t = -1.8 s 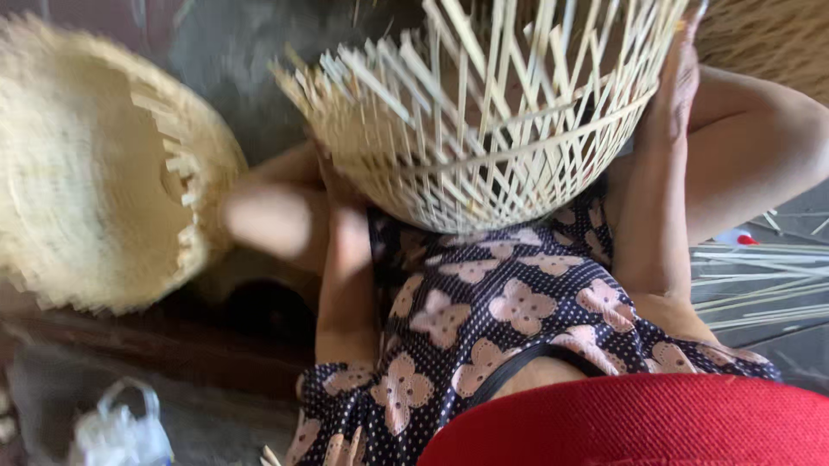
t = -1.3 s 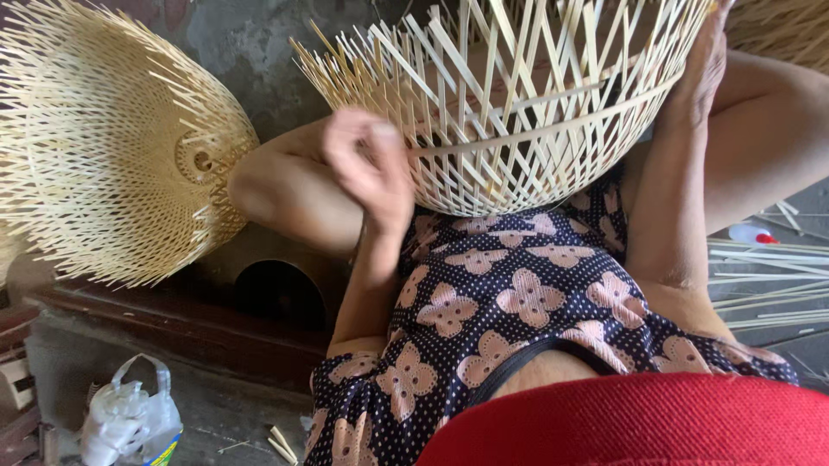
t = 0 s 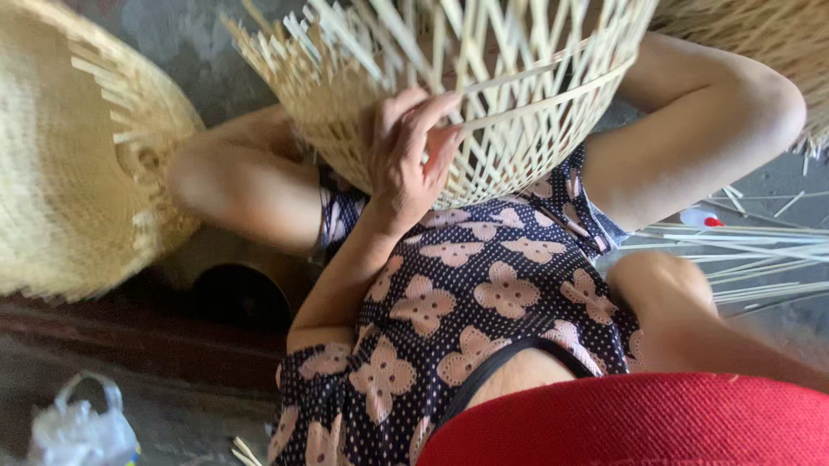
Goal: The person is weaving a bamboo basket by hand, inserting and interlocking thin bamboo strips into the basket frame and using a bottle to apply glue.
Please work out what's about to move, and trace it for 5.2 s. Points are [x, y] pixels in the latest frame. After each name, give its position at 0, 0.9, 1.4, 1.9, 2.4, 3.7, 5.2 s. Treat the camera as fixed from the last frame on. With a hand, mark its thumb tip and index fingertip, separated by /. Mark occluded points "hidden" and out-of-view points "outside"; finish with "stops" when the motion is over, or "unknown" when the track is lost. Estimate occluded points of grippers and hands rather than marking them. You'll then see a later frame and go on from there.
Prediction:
unfinished open-weave bamboo basket: [453, 84] [478, 86] [469, 91] [462, 86] [456, 90] [470, 86] [471, 88]
left hand: [470, 128]/[450, 94] [476, 129]/[457, 96] [479, 125]/[460, 94] [478, 126]/[458, 92] [463, 111]/[451, 100] [487, 107]/[471, 74] [496, 102]/[484, 55]
right hand: [597, 146]/[608, 141] [566, 139]/[573, 140] [511, 149]/[524, 151] [509, 140]/[522, 147] [524, 134]/[532, 143] [501, 97]/[512, 75] [554, 91]/[558, 83]

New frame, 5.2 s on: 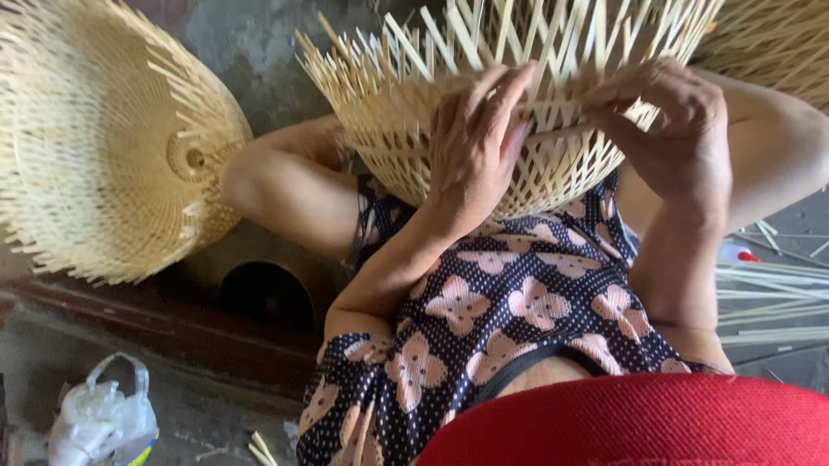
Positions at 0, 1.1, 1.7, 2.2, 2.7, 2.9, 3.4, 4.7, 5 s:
left hand: [528, 115]/[520, 70] [548, 108]/[547, 87] [539, 109]/[548, 83] [538, 103]/[536, 58] [553, 147]/[526, 84] [552, 133]/[528, 83] [559, 126]/[540, 79] [550, 118]/[541, 85] [551, 144]/[540, 85]
right hand: [586, 104]/[590, 96] [586, 89]/[581, 81] [581, 105]/[584, 80] [611, 131]/[613, 127] [574, 81]/[597, 73] [623, 77]/[635, 75] [597, 97]/[602, 101] [576, 81]/[595, 73] [579, 89]/[596, 78]

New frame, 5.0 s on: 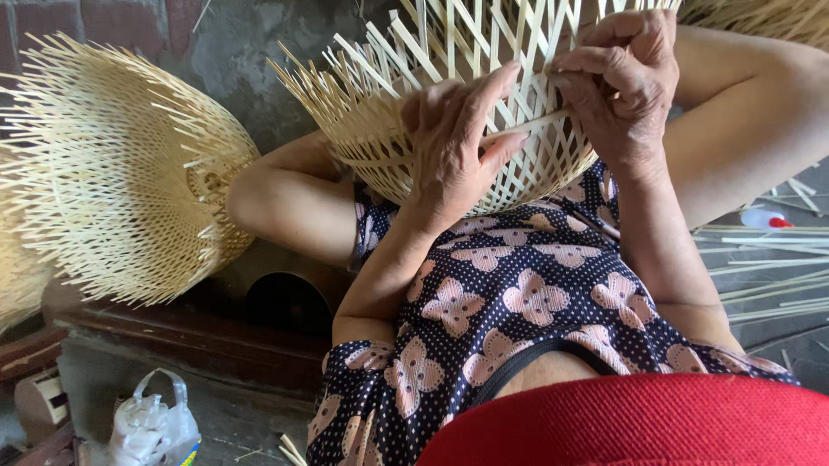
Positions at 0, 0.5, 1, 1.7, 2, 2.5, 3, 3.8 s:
left hand: [530, 132]/[505, 76] [509, 125]/[514, 112] [511, 126]/[529, 106] [524, 132]/[536, 114] [521, 131]/[532, 110] [524, 133]/[537, 113] [527, 140]/[527, 120] [426, 154]/[351, 111]
right hand: [550, 74]/[564, 62] [570, 65]/[576, 56] [543, 54]/[547, 33] [516, 72]/[515, 37] [517, 54]/[524, 32] [489, 69]/[513, 50] [486, 89]/[487, 34] outside

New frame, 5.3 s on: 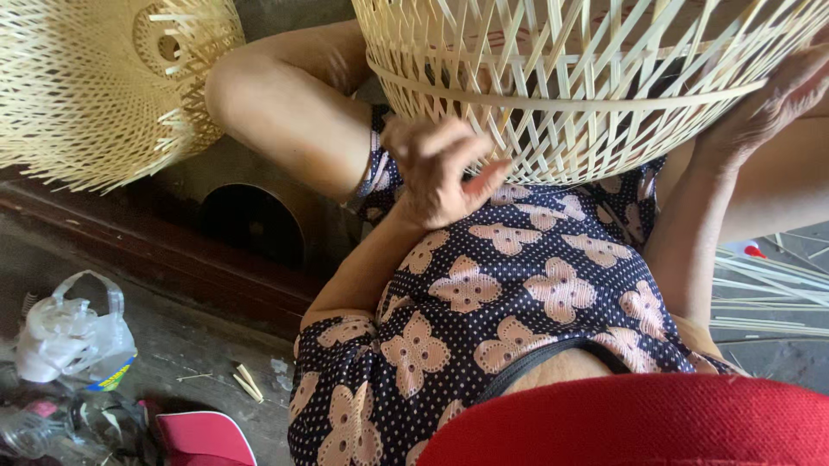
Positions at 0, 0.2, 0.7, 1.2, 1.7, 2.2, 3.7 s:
unfinished open-weave bamboo basket: [570, 71] [573, 68] [583, 53] [578, 47] [583, 48] [572, 48] [656, 42]
left hand: [520, 161]/[490, 130] [520, 155]/[507, 158] [529, 125]/[511, 72] [542, 94]/[531, 48] [561, 97]/[577, 67] [561, 94]/[592, 64] [569, 113]/[554, 59]
right hand: [797, 80]/[821, 18] [802, 58]/outside [749, 100]/outside [743, 77]/outside [669, 55]/[676, 34] [682, 15]/[695, 19] unknown

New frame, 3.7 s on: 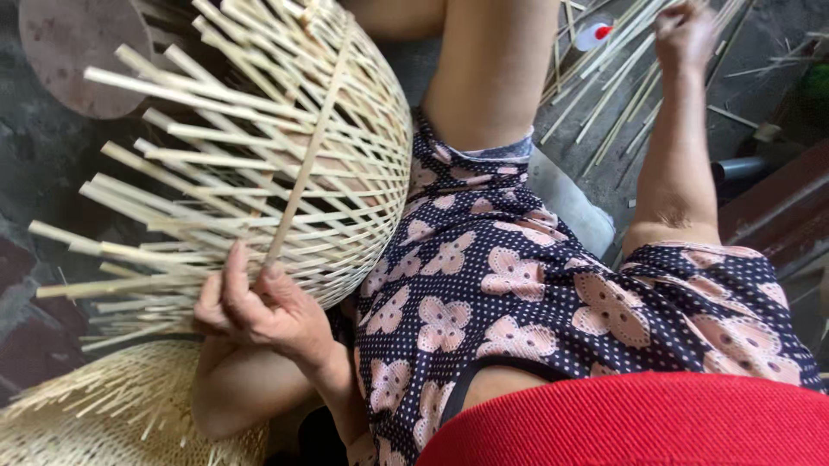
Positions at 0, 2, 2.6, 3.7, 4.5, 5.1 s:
unfinished open-weave bamboo basket: [266, 162] [302, 161] [274, 113] [223, 225] [215, 244] [212, 245]
long thin bamboo strip: hidden hidden hidden hidden [351, 88] [308, 103]
left hand: [273, 269]/[238, 249] [292, 236]/[268, 222] [282, 245]/[243, 227] [266, 245]/[223, 245] [272, 250]/[226, 257] [273, 249]/[217, 259]

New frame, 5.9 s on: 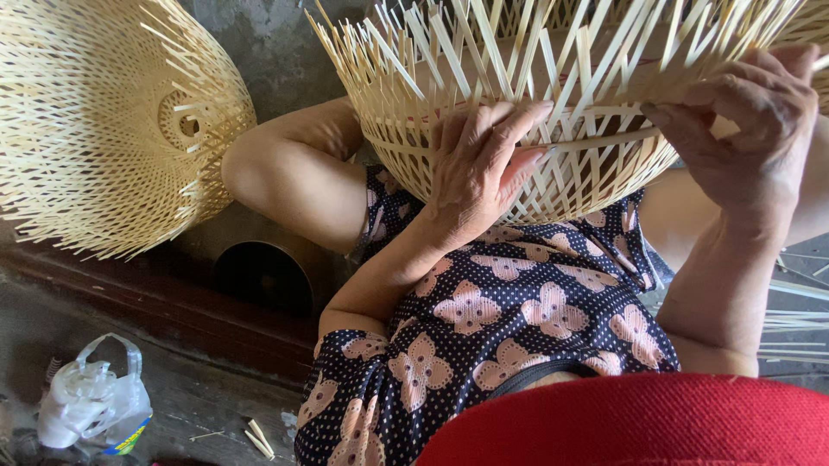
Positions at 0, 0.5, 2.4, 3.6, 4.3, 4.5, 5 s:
glue bottle with red nozzle: hidden hidden outside [674, 118] [677, 119] [680, 111] [670, 109]
long thin bamboo strip: [693, 104] [685, 97] [743, 87] [721, 80] [718, 86] [719, 84] [709, 82]
left hand: [548, 150]/[538, 104] [548, 151]/[545, 108] [550, 152]/[556, 123] [555, 154]/[563, 120] stops
right hand: [661, 111]/[687, 114] [645, 100]/[654, 97] [759, 185]/outside [647, 153]/[668, 96] [634, 155]/[689, 88] [636, 140]/[693, 90] [629, 143]/[687, 82]

